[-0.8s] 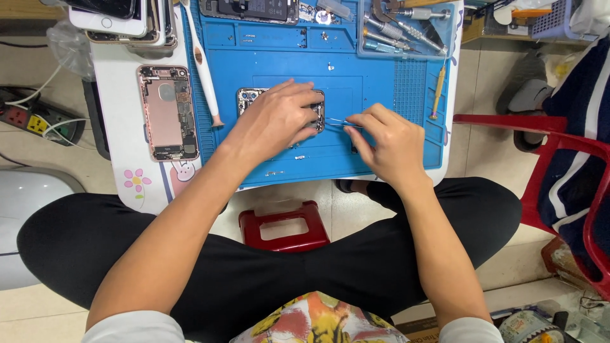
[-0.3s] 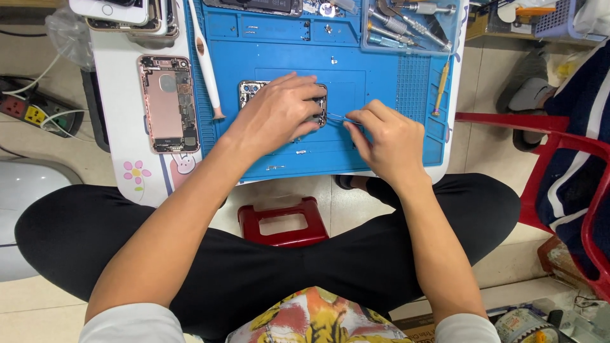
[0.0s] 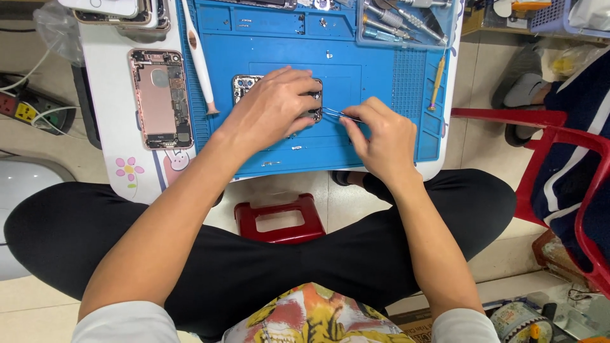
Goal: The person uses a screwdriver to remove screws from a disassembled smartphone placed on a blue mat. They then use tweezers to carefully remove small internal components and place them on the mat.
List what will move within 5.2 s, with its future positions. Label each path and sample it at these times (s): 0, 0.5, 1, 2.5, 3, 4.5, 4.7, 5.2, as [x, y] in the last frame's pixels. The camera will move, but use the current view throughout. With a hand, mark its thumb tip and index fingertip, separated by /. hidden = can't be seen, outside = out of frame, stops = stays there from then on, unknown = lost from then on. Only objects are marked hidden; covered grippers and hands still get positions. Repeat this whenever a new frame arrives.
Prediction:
curved metal tweezers: [347, 117] [349, 116] [349, 117] [351, 128] [351, 129] [348, 128] stops
left hand: [312, 124]/[315, 110] [313, 123]/[315, 109] [320, 114]/[320, 107] [314, 118]/[317, 100] [310, 118]/[316, 101] [313, 106]/[316, 110] stops
right hand: [346, 117]/[345, 115] [345, 116]/[345, 115] [345, 117]/[345, 116] [340, 119]/[342, 129] [341, 123]/[340, 126] [344, 117]/[346, 128] stops

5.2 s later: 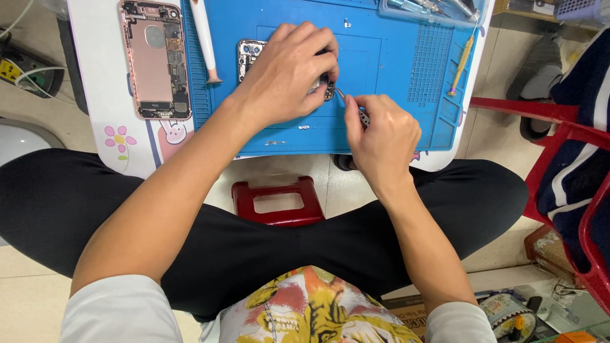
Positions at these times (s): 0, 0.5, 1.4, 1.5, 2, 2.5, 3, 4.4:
curved metal tweezers: [357, 110] [354, 108] [359, 108] [359, 108] [360, 110] [343, 113] [343, 111] [362, 100]
right hand: [351, 97]/[355, 109] [351, 101]/[352, 108] [349, 95]/[348, 103] [348, 94]/[347, 102] [350, 107]/[354, 101] [339, 110]/[343, 112] [341, 107]/[339, 116] [364, 96]/[359, 107]

